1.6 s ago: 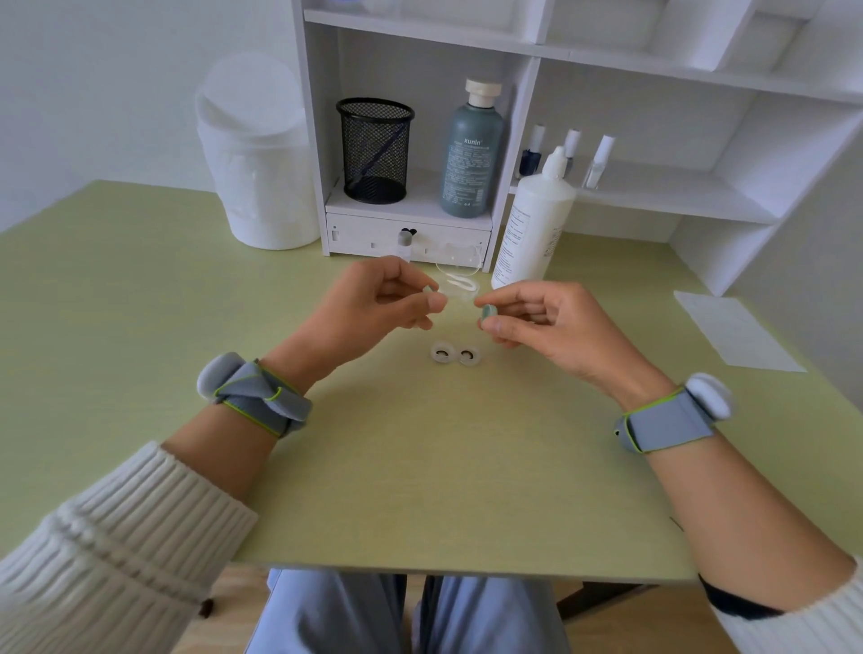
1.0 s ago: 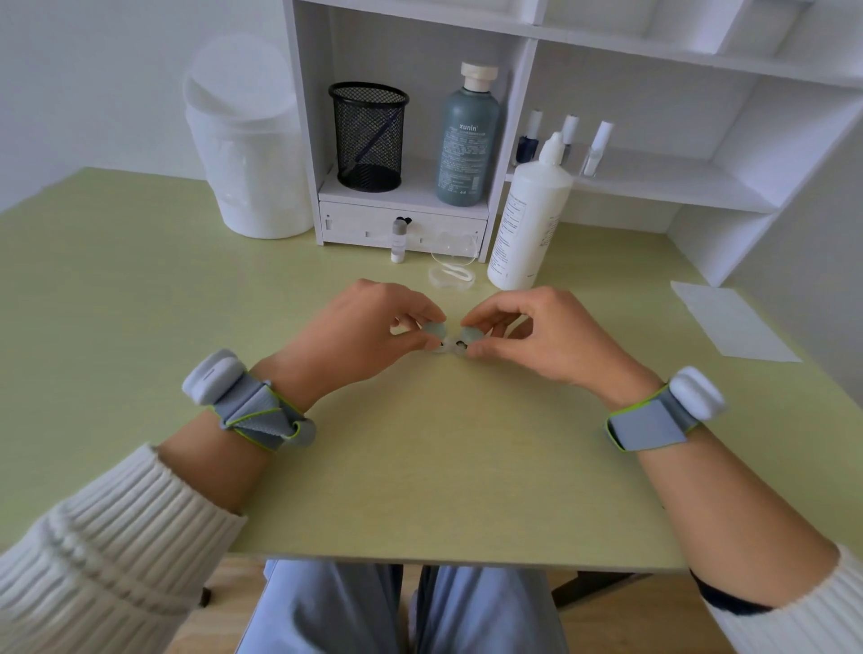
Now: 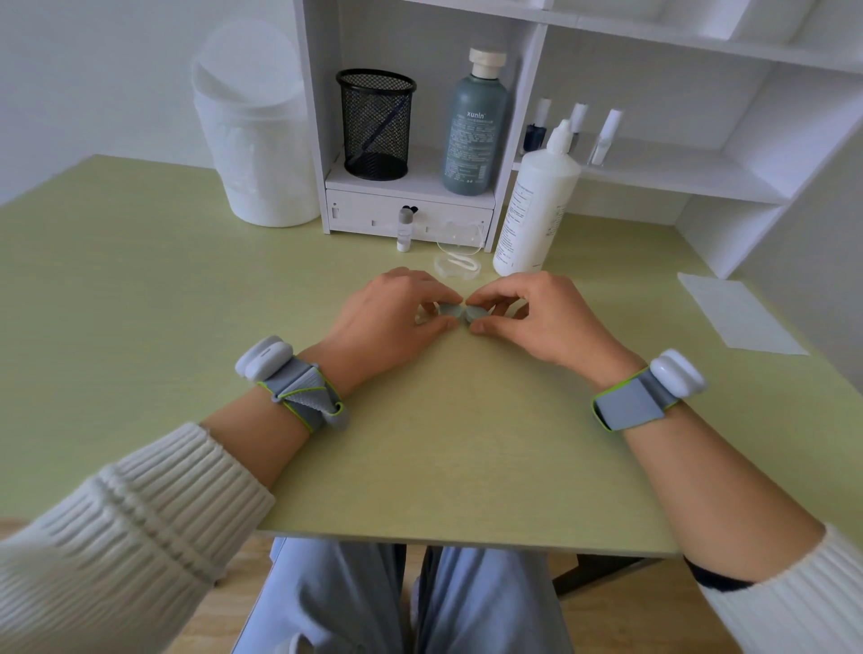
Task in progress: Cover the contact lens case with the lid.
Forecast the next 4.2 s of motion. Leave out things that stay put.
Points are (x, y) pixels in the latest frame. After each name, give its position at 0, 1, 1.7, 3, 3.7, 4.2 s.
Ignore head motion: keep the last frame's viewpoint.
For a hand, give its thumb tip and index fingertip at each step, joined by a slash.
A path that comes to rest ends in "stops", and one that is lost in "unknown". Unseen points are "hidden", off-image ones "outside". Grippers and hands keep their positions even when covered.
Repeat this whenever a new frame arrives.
left hand: (454, 315)/(461, 300) (454, 314)/(459, 300) (453, 315)/(459, 298) (450, 314)/(457, 282) (445, 319)/(458, 281) (471, 317)/(445, 294)
right hand: (475, 327)/(470, 304) (463, 331)/(467, 298) (493, 316)/(478, 301) (467, 316)/(471, 302) stops

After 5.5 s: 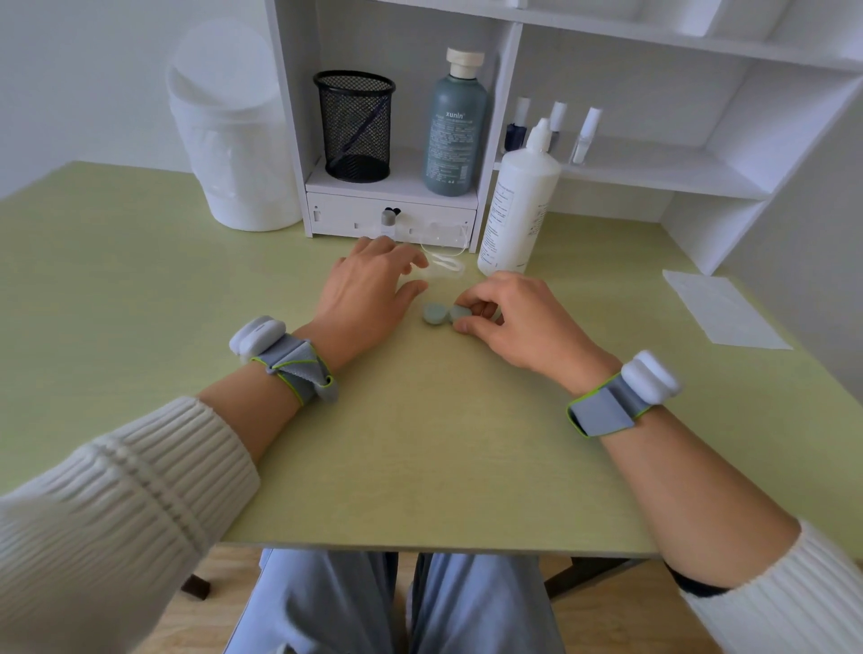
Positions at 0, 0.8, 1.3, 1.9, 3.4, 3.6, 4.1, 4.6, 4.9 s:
clear plastic hinged storage box: (444, 258) (444, 274) (444, 293) (444, 301) (441, 309) (445, 307) stops
small white lens tweezers: (445, 262) (443, 282) (445, 300) hidden hidden hidden hidden hidden hidden
left hand: (421, 280)/(422, 259) (420, 284)/(423, 282) (426, 290)/(430, 282) (443, 289)/(439, 281) (426, 279)/(430, 280) (442, 303)/(434, 284) (433, 323)/(433, 288) (432, 321)/(432, 287) (440, 322)/(419, 271)
right hand: (455, 318)/(456, 303) (462, 319)/(464, 305) (465, 322)/(460, 309) (464, 325)/(458, 310) (455, 313)/(460, 301) (450, 311)/(455, 302) (451, 311)/(446, 289) (469, 286)/(463, 260) (441, 314)/(462, 251)

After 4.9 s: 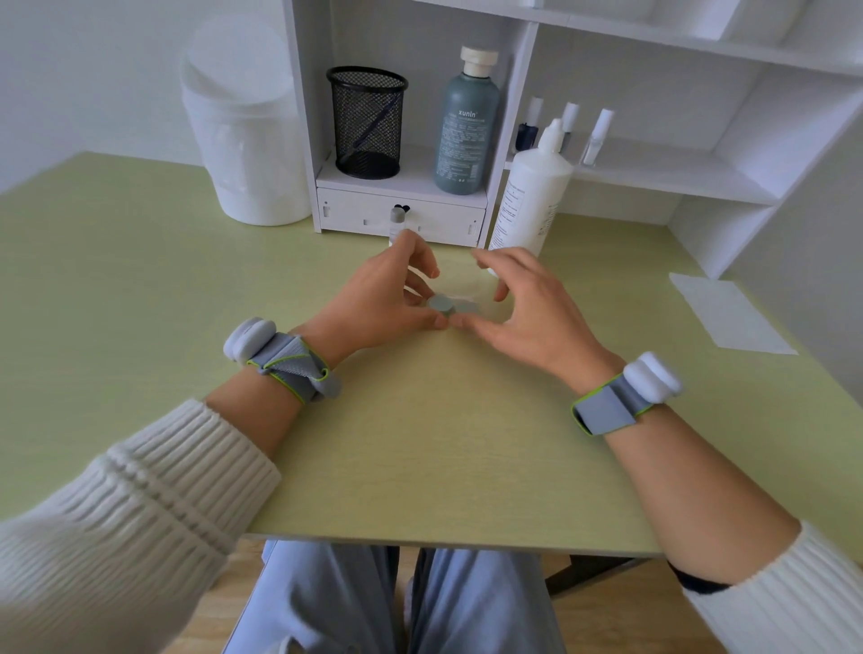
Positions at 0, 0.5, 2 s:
green lens case lid: (441, 303) (442, 303) (439, 258)
clear plastic hinged storage box: (456, 302) (454, 306) (449, 260)
left hand: (448, 320)/(428, 269) (440, 319)/(442, 293) (417, 281)/(420, 263)
right hand: (450, 312)/(471, 250) (460, 314)/(463, 301) (437, 290)/(452, 263)

